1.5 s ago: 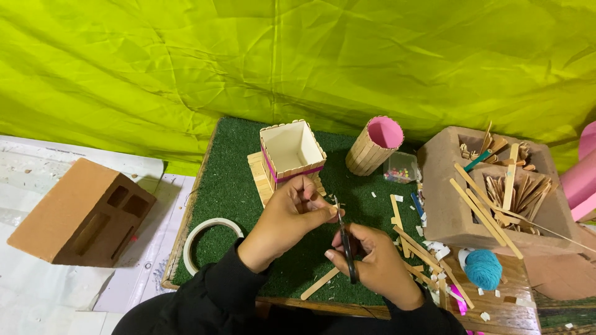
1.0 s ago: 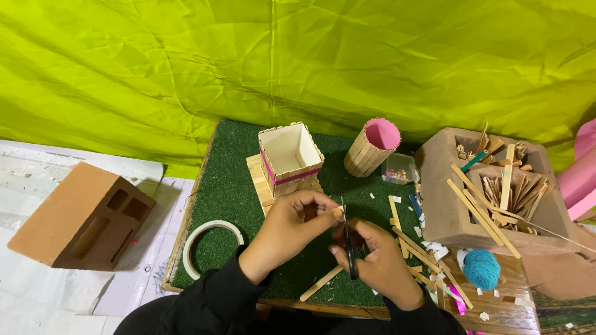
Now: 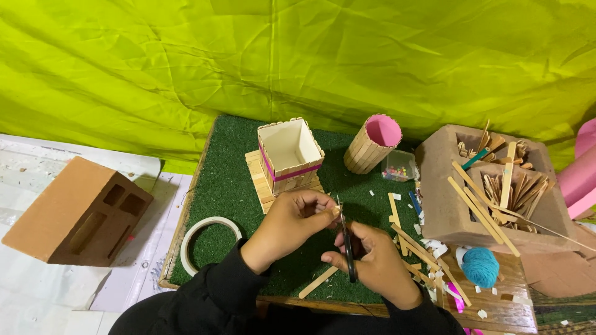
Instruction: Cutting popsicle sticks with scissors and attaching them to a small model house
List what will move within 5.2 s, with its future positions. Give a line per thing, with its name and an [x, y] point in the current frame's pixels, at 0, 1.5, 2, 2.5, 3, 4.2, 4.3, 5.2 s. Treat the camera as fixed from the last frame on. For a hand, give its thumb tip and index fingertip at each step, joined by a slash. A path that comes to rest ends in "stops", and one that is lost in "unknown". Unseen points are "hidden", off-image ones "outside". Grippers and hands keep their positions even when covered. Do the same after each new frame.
scissors with black and green handles: [346, 238] [354, 238] [348, 242] [344, 239] [344, 238] [350, 235] [352, 234] [385, 228]
tiny popsicle stick piece: [336, 210] [341, 207] [344, 215] [336, 209] [336, 207] [344, 216] [344, 214] [350, 217]
right hand: [324, 263]/[337, 250] [327, 258]/[342, 228] [324, 266]/[335, 243] [324, 263]/[339, 258] [328, 254]/[341, 261] [325, 258]/[338, 246] [327, 258]/[339, 245] [345, 242]/[370, 192]

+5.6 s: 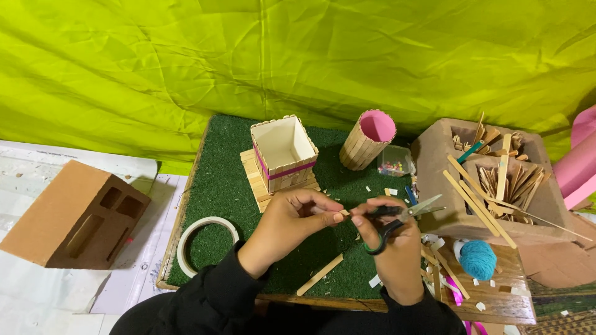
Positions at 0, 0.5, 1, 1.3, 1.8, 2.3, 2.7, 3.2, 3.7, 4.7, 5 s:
scissors with black and green handles: [399, 218] [400, 216] [361, 224] [346, 227] [340, 229] [338, 230] [334, 229] stops
tiny popsicle stick piece: [345, 212] [348, 218] [343, 204] [345, 206] [342, 204] [339, 205] [332, 200] [332, 201] [338, 205] stops
left hand: [335, 220]/[337, 213] [337, 218]/[342, 216] [332, 209]/[337, 207] [335, 212]/[339, 211] [332, 211]/[336, 208] [329, 212]/[335, 208] [326, 209]/[331, 205] [326, 210]/[330, 205] [330, 213]/[335, 208] [331, 216]/[335, 212] [327, 214]/[332, 208]
right hand: [355, 223]/[369, 202] [355, 226]/[368, 207] [325, 243]/[343, 211] [319, 249]/[334, 216] [319, 253]/[331, 217] [321, 255]/[329, 219] [319, 252]/[336, 246] [322, 246]/[327, 234] [316, 250]/[329, 223] [314, 260]/[331, 246] [317, 256]/[331, 249]

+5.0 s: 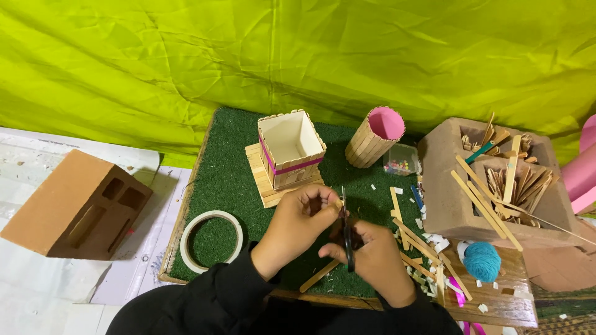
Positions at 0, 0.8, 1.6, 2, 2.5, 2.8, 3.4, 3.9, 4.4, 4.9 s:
scissors with black and green handles: [346, 230] [363, 236] [368, 229] stops
tiny popsicle stick piece: [342, 205] hidden [339, 209] [344, 211] [347, 220] [344, 217] [333, 204] [332, 199] [334, 200] [376, 196]
square popsicle stick house with pink ribbon: [289, 155] [289, 155] [289, 155] [289, 155] [289, 155] [293, 155] [315, 185] [318, 188] [321, 188] [300, 157]
left hand: [333, 212]/[339, 207] [340, 236]/[350, 217] [330, 213]/[330, 215] [334, 214]/[335, 216] [296, 176]/[287, 167] [293, 176]/[276, 124] [308, 185]/[294, 147] [312, 190]/[300, 150] [320, 197]/[305, 153] [304, 179]/[282, 133]
right hand: [322, 254]/[335, 248] [379, 252]/[373, 198] [374, 229]/[372, 211] [346, 231]/[350, 213] [349, 230]/[354, 222] [349, 223]/[347, 215] [337, 213]/[343, 208] [338, 206]/[341, 204] [340, 208]/[343, 203] [381, 206]/[382, 186]

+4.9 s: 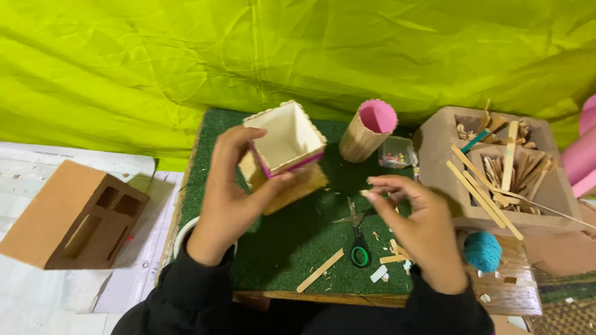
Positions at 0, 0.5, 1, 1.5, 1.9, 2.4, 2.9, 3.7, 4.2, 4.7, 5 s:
scissors with black and green handles: [360, 226] [360, 226] [360, 226] [360, 226] [360, 226] [360, 226] [360, 226] [357, 232] [375, 230] [366, 253] [365, 252]
square popsicle stick house with pink ribbon: [285, 156] [271, 152] stops
wooden popsicle stick: [320, 270] [320, 270] [320, 270] [324, 261] [324, 247] [332, 254] [327, 260] stops
wooden popsicle stick: [391, 199] [391, 199] [391, 199] [391, 199] [391, 199] [412, 204] [372, 213] [370, 183] [368, 186] [376, 193] [387, 204]
left hand: [288, 180]/[262, 133] [271, 176]/[251, 127] [275, 174]/[253, 149] [302, 269]/[300, 262] [302, 259]/[308, 262] [319, 266]/[320, 251] [326, 215]/[331, 212] [321, 206]/[326, 197] [318, 203]/[323, 198] [329, 211]/[332, 210] [339, 221]/[341, 220]
right hand: [370, 203]/[371, 183] [405, 225]/[401, 220] [398, 225]/[395, 218] [398, 226]/[391, 212] [415, 239]/[412, 245] [412, 239]/[414, 242] [396, 228]/[387, 215] [365, 261]/[369, 213] [385, 250]/[377, 223] [365, 283]/[357, 240] [370, 282]/[355, 252]

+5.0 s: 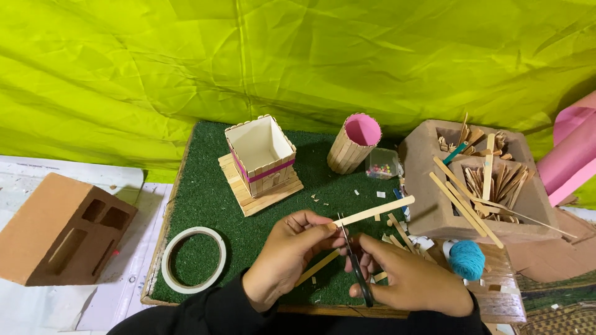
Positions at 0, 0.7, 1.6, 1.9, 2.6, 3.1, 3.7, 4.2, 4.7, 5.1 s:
scissors with black and green handles: [355, 260] [365, 274] [387, 248] [391, 238] [331, 236] [331, 235] [328, 234] [328, 233] [334, 228] [364, 217]
wooden popsicle stick: [373, 212] [389, 226] [363, 213] stops
small popsicle stick tip: hidden hidden [343, 223] [333, 213] [324, 203] [324, 203] [322, 203] [321, 203] [322, 202] [337, 212]
left hand: [330, 229]/[331, 229] [345, 245]/[348, 243] [334, 229]/[341, 213] [325, 218]/[330, 219] [317, 212]/[323, 208] [319, 213]/[322, 209] [316, 213]/[320, 208] [316, 212]/[320, 208] [317, 212]/[319, 205] [332, 225]/[332, 220]
right hand: [360, 289]/[346, 260] [358, 304]/[357, 289] [425, 237]/[360, 253] [431, 246]/[353, 239] [321, 258]/[322, 234] [318, 253]/[319, 235] [316, 253]/[323, 238] [318, 256]/[323, 238] [322, 250]/[324, 230] [345, 231]/[346, 217]

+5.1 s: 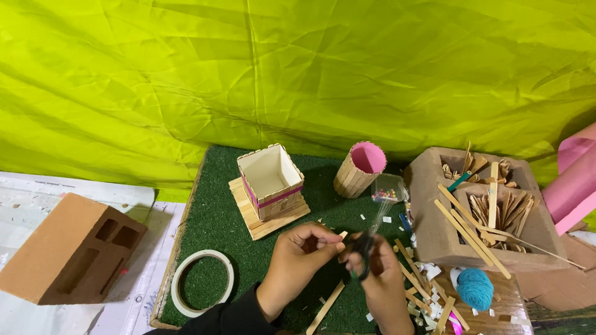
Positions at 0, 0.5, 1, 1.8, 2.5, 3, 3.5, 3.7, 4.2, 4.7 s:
scissors with black and green handles: [369, 241] [387, 243] [356, 258] [342, 262] [341, 261] [344, 263] [364, 253] [368, 255] [355, 250] [355, 250]
small popsicle stick tip: [343, 235] [352, 251] [338, 232] [334, 235] [332, 235] [332, 239] [337, 240] [339, 241] [345, 247] [347, 240]
left hand: [337, 249]/[338, 244] [346, 260]/[339, 248] [327, 240]/[309, 237] [328, 240]/[306, 238] [326, 241]/[305, 238] [327, 243]/[304, 239] [330, 246]/[317, 238] [330, 248]/[320, 234] [336, 254]/[331, 237] [275, 211]/[240, 163]
right hand: [350, 255]/[351, 241] [359, 256]/[375, 235] [338, 275]/[341, 247] [328, 285]/[334, 261] [331, 288]/[338, 266] [339, 291]/[346, 270] [374, 280]/[378, 268] [384, 281]/[382, 266] [352, 258]/[347, 249] [349, 252]/[350, 238]

